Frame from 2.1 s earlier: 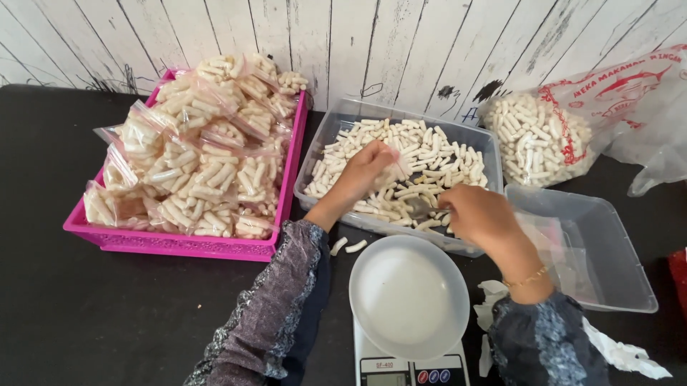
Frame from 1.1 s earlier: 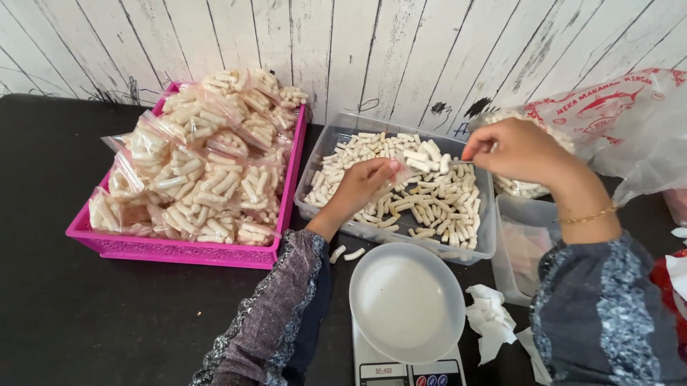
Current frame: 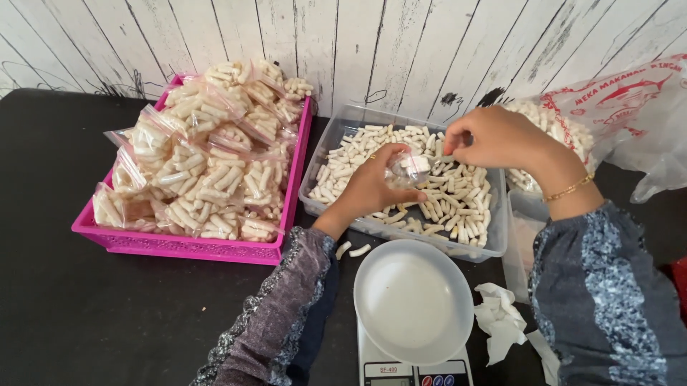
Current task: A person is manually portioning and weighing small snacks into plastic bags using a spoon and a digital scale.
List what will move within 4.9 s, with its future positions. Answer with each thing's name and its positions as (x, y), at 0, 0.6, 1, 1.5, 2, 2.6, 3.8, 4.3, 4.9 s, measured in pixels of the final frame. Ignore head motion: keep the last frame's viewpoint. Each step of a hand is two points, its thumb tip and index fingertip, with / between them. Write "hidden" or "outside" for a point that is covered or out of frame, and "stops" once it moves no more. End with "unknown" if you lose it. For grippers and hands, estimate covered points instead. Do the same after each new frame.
metal spoon: (434, 161) (406, 153) (472, 172) (416, 213) (467, 179) (459, 151) (448, 187) (423, 147) (411, 196)
small clear zip bag: (401, 173) (402, 168) (388, 158) (384, 158) (384, 158) (394, 164) (379, 151) (396, 167) (376, 152)
left hand: (429, 206)/(410, 152) (423, 183)/(402, 141) (413, 169)/(389, 156) (405, 163)/(388, 150) (405, 162)/(394, 153) (412, 175)/(401, 159) (405, 156)/(386, 139) (418, 180)/(398, 159) (398, 151)/(380, 136)
right hand: (457, 157)/(450, 159) (431, 158)/(425, 165) (495, 182)/(492, 181) (428, 217)/(421, 214) (487, 180)/(479, 185) (500, 143)/(494, 155) (475, 194)/(468, 191) (451, 147)/(447, 153) (423, 206)/(420, 203)

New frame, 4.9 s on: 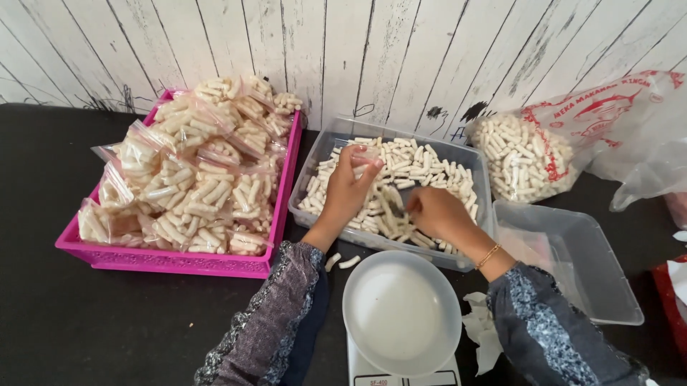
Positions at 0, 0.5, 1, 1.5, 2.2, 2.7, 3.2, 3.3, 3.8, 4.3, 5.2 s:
metal spoon: (399, 206) (413, 209) (414, 163) (420, 145) (397, 216) (434, 168) (409, 147) (407, 150) (406, 154) (439, 185) (404, 236)
small clear zip bag: (364, 163) (360, 164) (384, 179) (367, 167) (358, 164) (373, 171) (381, 171) (381, 170) (379, 173) (375, 179) (391, 213)
left hand: (384, 162)/(367, 148) (379, 163)/(362, 146) (406, 189)/(389, 163) (387, 167)/(370, 154) (379, 158)/(357, 144) (388, 171)/(375, 158) (408, 182)/(387, 160) (408, 180)/(386, 158) (408, 181)/(388, 159) (362, 159)/(382, 161) (403, 190)/(393, 183)
right hand: (411, 215)/(408, 213) (432, 217)/(428, 212) (434, 174)/(433, 171) (448, 151)/(449, 154) (407, 217)/(406, 217) (460, 167)/(453, 175) (439, 151)/(441, 158) (434, 160)/(438, 164) (435, 166)/(434, 164) (476, 189)/(463, 198) (418, 207)/(410, 194)

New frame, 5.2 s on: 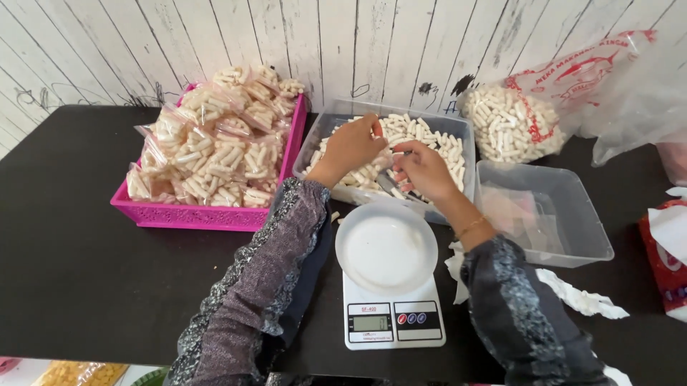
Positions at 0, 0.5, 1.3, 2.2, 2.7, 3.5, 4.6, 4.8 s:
small clear zip bag: (376, 164) (380, 164) (407, 189) (386, 251) (384, 253) (381, 242) (333, 143) (285, 82)
left hand: (386, 145)/(378, 141) (391, 138)/(386, 139) (401, 159)/(398, 160) (381, 210)/(377, 187) (361, 186)/(359, 182) (374, 223)/(379, 214) (285, 109)/(291, 94) (131, 20)/(142, 8)
right hand: (400, 159)/(394, 150) (394, 155)/(391, 151) (413, 151)/(415, 151) (402, 226)/(395, 222) (400, 208)/(394, 211) (388, 213)/(387, 214) (342, 134)/(346, 132) (296, 59)/(305, 62)

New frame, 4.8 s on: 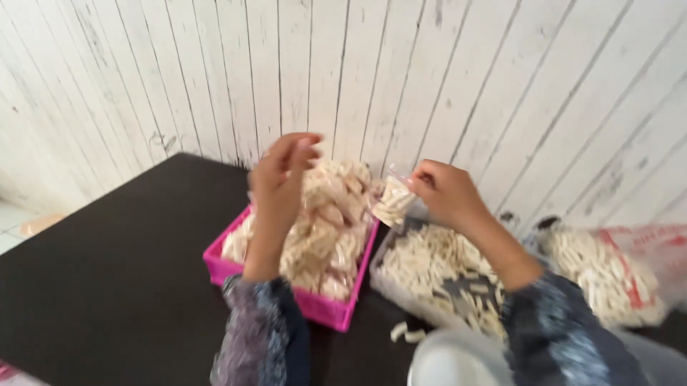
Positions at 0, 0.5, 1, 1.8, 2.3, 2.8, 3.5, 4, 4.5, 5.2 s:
small clear zip bag: (394, 199) (342, 141) (336, 164) stops
small clear zip bag: hidden hidden hidden hidden (601, 371) (519, 288) (504, 256) (504, 283) (498, 275) (471, 264)
left hand: (308, 142)/(319, 134) (284, 154)/(281, 144) (293, 168)/(289, 159) (504, 287)/(512, 271) (520, 275)/(530, 259) (535, 302)/(548, 266) (496, 248)/(490, 240) (503, 262)/(510, 258) (522, 305)/(518, 259) (476, 282)/(474, 268)
right hand: (409, 183)/(415, 186) (352, 131)/(354, 134) (345, 146)/(346, 152) (572, 356)/(588, 358) (614, 356)/(599, 356) (540, 275)/(521, 265) (513, 256)/(517, 254) (498, 272)/(502, 271) (503, 275)/(514, 273) (499, 267)/(501, 273)

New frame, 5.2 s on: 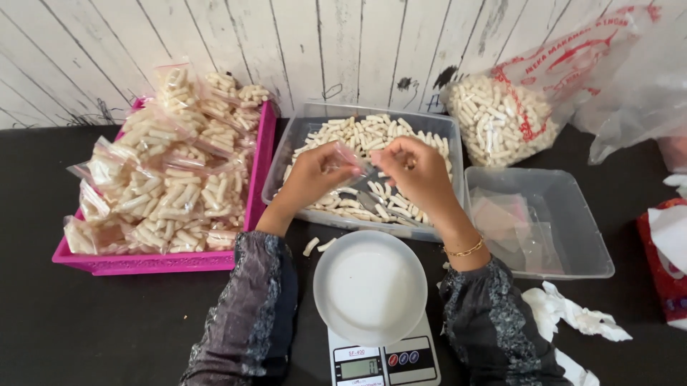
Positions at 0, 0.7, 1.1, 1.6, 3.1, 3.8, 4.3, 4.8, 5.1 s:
metal spoon: (371, 204) (381, 203) (393, 161) (358, 190) (333, 149) (425, 207) (365, 204) (397, 156) (362, 138)
small clear zip bag: (352, 163) (318, 159) (312, 163) (313, 156) (326, 166) (323, 155) (322, 153) (325, 161) (328, 164)
left hand: (365, 179)/(360, 164) (328, 157)/(326, 152) (318, 152)/(319, 167) (313, 145)/(319, 154) (339, 160)/(334, 150) (334, 157)/(328, 148) (331, 154)/(327, 144) (330, 156)/(335, 153) (340, 162)/(340, 152)
right hand: (376, 159)/(381, 164) (398, 217)/(402, 213) (409, 172)/(413, 172) (371, 188)/(364, 187) (361, 138)/(363, 143) (437, 177)/(440, 177) (376, 202)/(373, 200) (420, 150)/(419, 161) (389, 126)/(393, 141)

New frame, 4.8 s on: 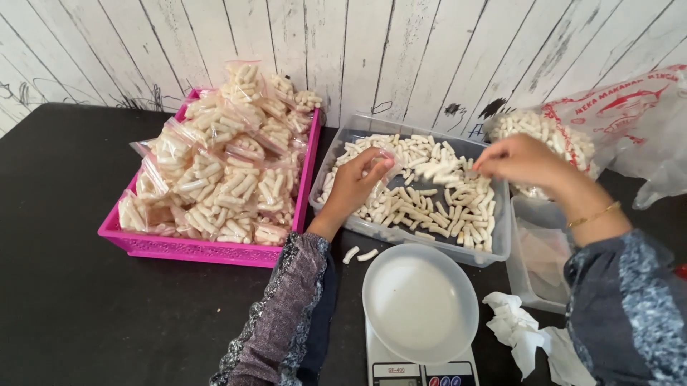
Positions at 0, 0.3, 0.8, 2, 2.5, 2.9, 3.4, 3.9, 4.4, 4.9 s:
metal spoon: (457, 172) (431, 148) (388, 158) (425, 202) (436, 164) (442, 224) (428, 209) (421, 148) (393, 157) (390, 160)
left hand: (392, 163)/(395, 161) (401, 170)/(400, 161) (407, 184)/(390, 160) (397, 171)/(384, 159) (398, 177)/(384, 161) (401, 176)/(384, 153) (399, 173)/(387, 158) (402, 185)/(386, 161) (400, 178)/(381, 158) (408, 180)/(387, 154)
right hand: (479, 168)/(475, 179) (457, 141)/(457, 156) (409, 169)/(403, 153) (442, 205)/(438, 201) (466, 154)/(462, 169) (467, 208)/(469, 219) (442, 210)/(437, 208) (448, 139)/(448, 152) (408, 144)/(409, 148) (420, 146)/(419, 154)

